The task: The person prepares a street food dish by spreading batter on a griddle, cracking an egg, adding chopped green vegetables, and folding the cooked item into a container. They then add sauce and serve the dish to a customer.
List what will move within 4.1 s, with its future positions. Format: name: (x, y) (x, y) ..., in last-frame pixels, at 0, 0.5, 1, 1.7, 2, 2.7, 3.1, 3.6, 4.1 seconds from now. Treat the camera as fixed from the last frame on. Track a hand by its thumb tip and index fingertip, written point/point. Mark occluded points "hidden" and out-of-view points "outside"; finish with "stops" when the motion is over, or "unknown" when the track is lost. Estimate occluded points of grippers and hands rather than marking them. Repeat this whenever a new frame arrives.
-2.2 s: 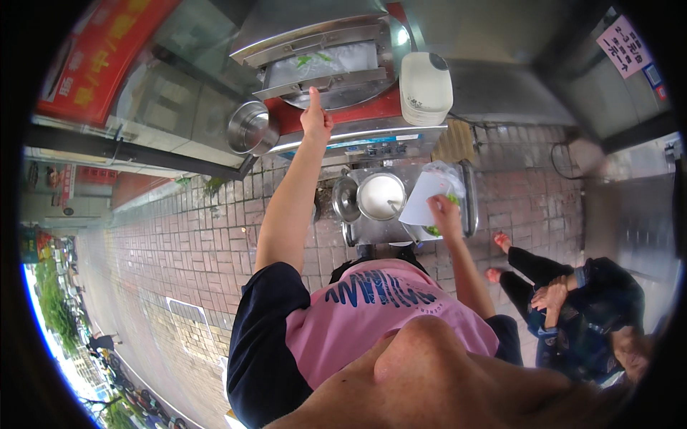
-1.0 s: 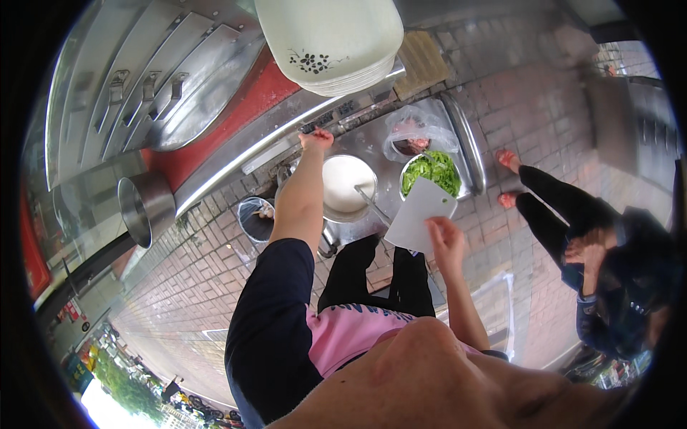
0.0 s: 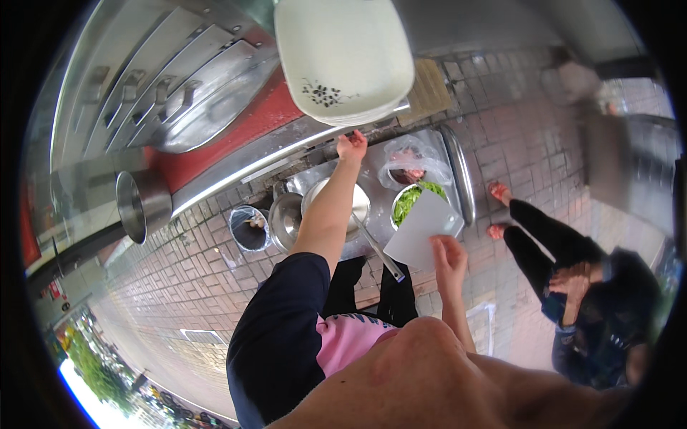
white plastic scraper: (423, 230) (445, 222) (417, 240) (189, 158) (196, 145) (229, 265) (267, 276) (247, 131) (246, 236)
metal steamer tray: (179, 91) (179, 91) (175, 115) (256, 229) (253, 226) (253, 239) (253, 227) (261, 218) (245, 224)
yellow egg rice roll: hidden hidden (157, 120) (250, 232) (252, 234) (234, 296) (276, 310) (265, 292) (258, 306)
left hand: (338, 135)/(350, 131) (292, 145)/(310, 146) (194, 139)/(199, 137) (276, 289)/(279, 285) (261, 289)/(272, 284) (252, 290)/(267, 286) (250, 287)/(263, 284) stops
right hand: (435, 242)/(430, 242) (455, 247)/(461, 229) (441, 265)/(452, 224) (209, 153)/(203, 148) (206, 143)/(201, 135) (233, 269)/(233, 256) (280, 274)/(276, 264) (263, 129)/(259, 121) (262, 244)/(261, 239)

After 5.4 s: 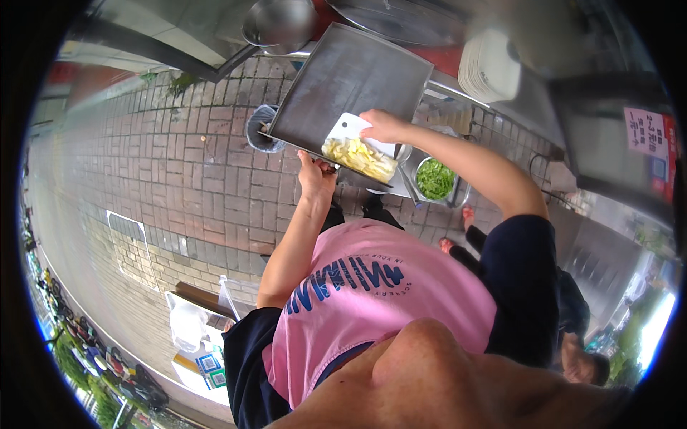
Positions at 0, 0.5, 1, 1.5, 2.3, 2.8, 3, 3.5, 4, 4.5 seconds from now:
white plastic scraper: (356, 132) (367, 108) (511, 61) (522, 59) (426, 66) (450, 162) (474, 179) (530, 170) (458, 205) (443, 90)
metal steamer tray: outside outside outside outside outside outside outside outside outside (371, 85)
metal steamer tray: (352, 103) (366, 106) (369, 107) (367, 108) (369, 108) (382, 78) (376, 63) (388, 6) (398, 3) (398, 3)
yellow egg rice roll: (360, 158) (365, 134) (499, 61) stops
left hand: (299, 151)/(316, 157) (328, 166)/(341, 175) (348, 181)/(345, 174) (349, 177)/(348, 170) (349, 180)/(353, 174) (345, 156)/(351, 148) (341, 137)/(347, 129) (367, 16)/(377, 16) outside (347, 163)/(345, 161)
right hand: (361, 135)/(364, 128) (374, 117)/(367, 113) (512, 56)/(511, 54) (529, 57)/(536, 57) (425, 88)/(423, 80) (463, 190)/(469, 183) (484, 210)/(491, 202) (516, 183)/(521, 179) (466, 220)/(468, 212) (460, 102)/(469, 85)

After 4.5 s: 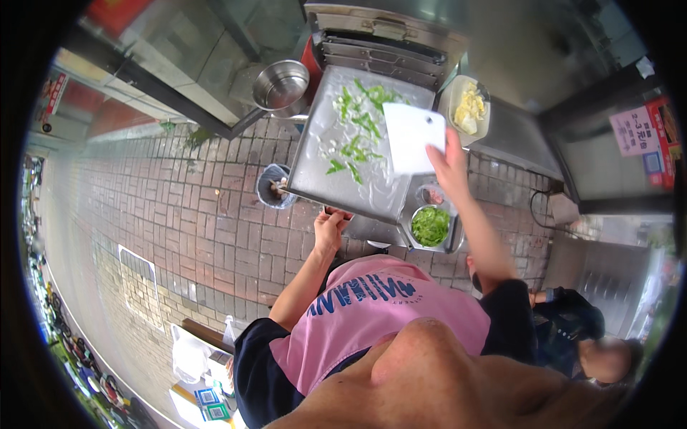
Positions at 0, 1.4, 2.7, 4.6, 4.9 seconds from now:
white plastic scraper: (413, 137) (326, 183) (356, 154) (464, 108) (484, 94)
metal steamer tray: (360, 142) (355, 164) (350, 159) stops
green vegetable rice roll: (357, 134) (341, 205) (355, 190) (450, 117) (471, 107)
left hand: (342, 211)/(340, 209) (315, 207)/(327, 211) (308, 208)/(321, 212) (310, 215)/(312, 214) (320, 219)/(319, 214)
right hand: (429, 146)/(435, 130) (335, 188)/(335, 178) (371, 156)/(369, 154) (462, 115)/(456, 108) (481, 96)/(481, 93)

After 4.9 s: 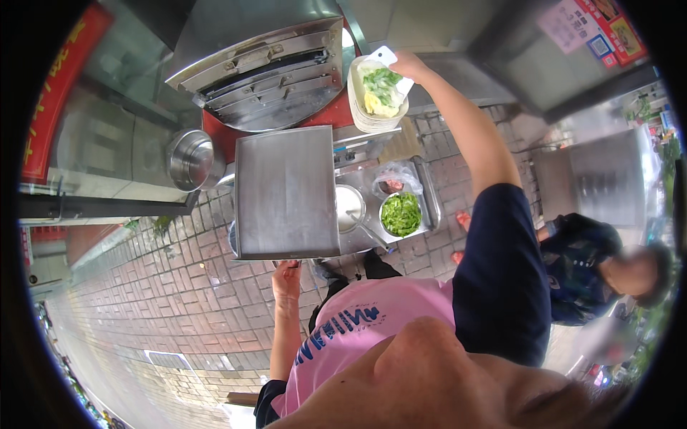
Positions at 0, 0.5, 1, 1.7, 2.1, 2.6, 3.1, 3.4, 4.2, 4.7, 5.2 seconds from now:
white plastic scraper: (388, 65) (397, 63) (401, 63) (470, 141) (457, 150) (424, 89) (378, 89) (378, 89) hidden hidden hidden
metal steamer tray: (287, 194) (283, 187) (273, 137) (272, 71) (272, 71) (272, 71) (272, 71) (272, 71) hidden hidden hidden
yellow egg rice roll: (375, 103) (375, 103) (375, 103) (375, 103) (383, 104) (371, 141) (470, 148) (522, 119) outside outside outside
green vegetable rice roll: (381, 85) (376, 84) (376, 84) (376, 84) (377, 85) (365, 108) (446, 117) (502, 105) outside outside outside
cream oblong plate: (379, 89) (379, 89) (379, 89) (379, 89) (384, 90) (372, 116) (467, 116) (519, 102) outside outside outside
left hand: (288, 264)/(286, 259) (295, 268)/(289, 264) (278, 217)/(276, 213) (274, 91)/(276, 89) (350, 105)/(345, 107) (336, 138)/(338, 136) (411, 152)/(410, 150) (474, 118)/(471, 118) outside outside outside
right hand: (388, 67)/(388, 64) (407, 54)/(407, 51) (414, 70)/(418, 66) (470, 150)/(471, 143) (452, 160)/(454, 151) (425, 93)/(422, 94) (432, 76)/(425, 80) (505, 88)/(497, 89) outside outside outside

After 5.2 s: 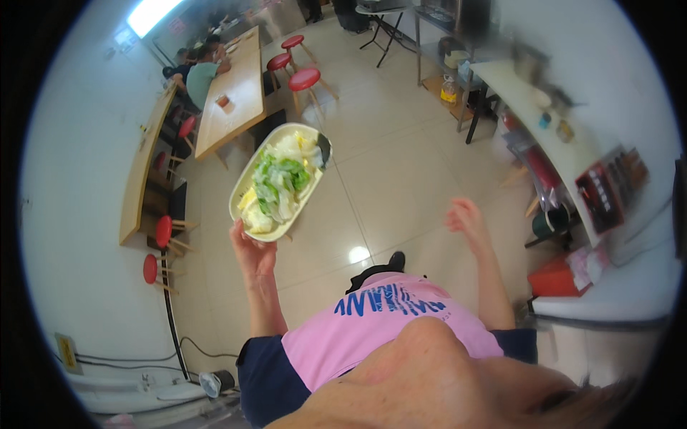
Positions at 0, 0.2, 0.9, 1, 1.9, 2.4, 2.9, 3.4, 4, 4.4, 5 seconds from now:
yellow egg rice roll: (254, 212) (285, 84) outside outside (458, 28) (439, 31) (448, 33) (462, 23) (465, 28) (468, 32) (488, 39)
green vegetable rice roll: (281, 179) (308, 60) outside outside (471, 25) (448, 25) (458, 32) (481, 29) (482, 32) (485, 34) (500, 37)
cream oblong plate: (280, 181) (308, 63) outside outside (470, 26) (447, 27) (458, 33) (480, 30) (481, 32) (484, 35) (499, 38)
blue-handled ladle: hidden hidden (568, 94) (568, 94) (568, 94) (568, 94) (568, 94) (568, 94) (534, 48) (537, 41) outside
left hand: (237, 220)/(250, 202) (266, 91)/(276, 82) outside outside (452, 25)/(455, 28) (434, 30)/(434, 33) (441, 31)/(442, 36) (457, 17)/(464, 27) (458, 21)/(467, 31) (462, 26)/(470, 34) (480, 33)/(487, 37)
right hand: (459, 207)/(455, 203) (508, 194)/(505, 194) (525, 95)/(523, 95) (528, 96)/(527, 96) (549, 80)/(556, 87) (550, 81)/(550, 83) (541, 74)/(546, 80) (559, 80)/(561, 91) (534, 47)/(535, 49) (544, 44)/(544, 48) (529, 11)/(529, 15)

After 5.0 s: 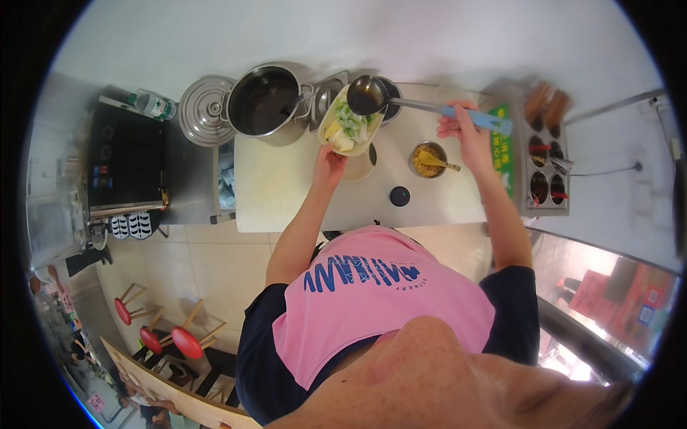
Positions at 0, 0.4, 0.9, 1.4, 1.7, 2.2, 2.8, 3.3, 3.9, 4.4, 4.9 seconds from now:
yellow egg rice roll: (339, 136) (339, 140) (302, 178) (251, 218) (236, 219) (231, 212) (230, 200) (235, 201) (224, 224) (212, 246) (220, 259)
green vegetable rice roll: (354, 120) (357, 121) (320, 151) (258, 180) (241, 185) (236, 178) (240, 181) (240, 180) (227, 193) (212, 213) (210, 224)
cream oblong plate: (353, 120) (355, 124) (319, 155) (258, 188) (240, 191) (236, 185) (234, 180) (235, 179) (227, 198) (213, 219) (212, 229)
blue-handled ladle: (421, 106) (420, 110) (399, 108) (389, 114) stops
long steel ladle: (299, 101) (299, 101) (299, 101) (299, 101) (291, 92) (327, 81) (308, 128) (299, 143) (282, 154) (314, 104) (322, 102)
left hand: (330, 144)/(335, 134) (330, 146)/(335, 135) (293, 183)/(299, 170) (244, 228)/(248, 210) (229, 229)/(233, 213) (222, 221)/(226, 206) (223, 210)/(227, 197) (224, 209)/(228, 198) (215, 232)/(218, 217) (206, 256)/(208, 237) (211, 271)/(214, 252)
right hand: (457, 108)/(448, 106) (447, 120)/(442, 114) (422, 112)/(419, 108) (345, 132)/(354, 117) (264, 102)/(269, 101) (332, 83)/(326, 89) (328, 191)/(318, 192) (301, 248)/(293, 240) (285, 272)/(275, 268) (346, 154)/(334, 154) (320, 131)/(314, 130)

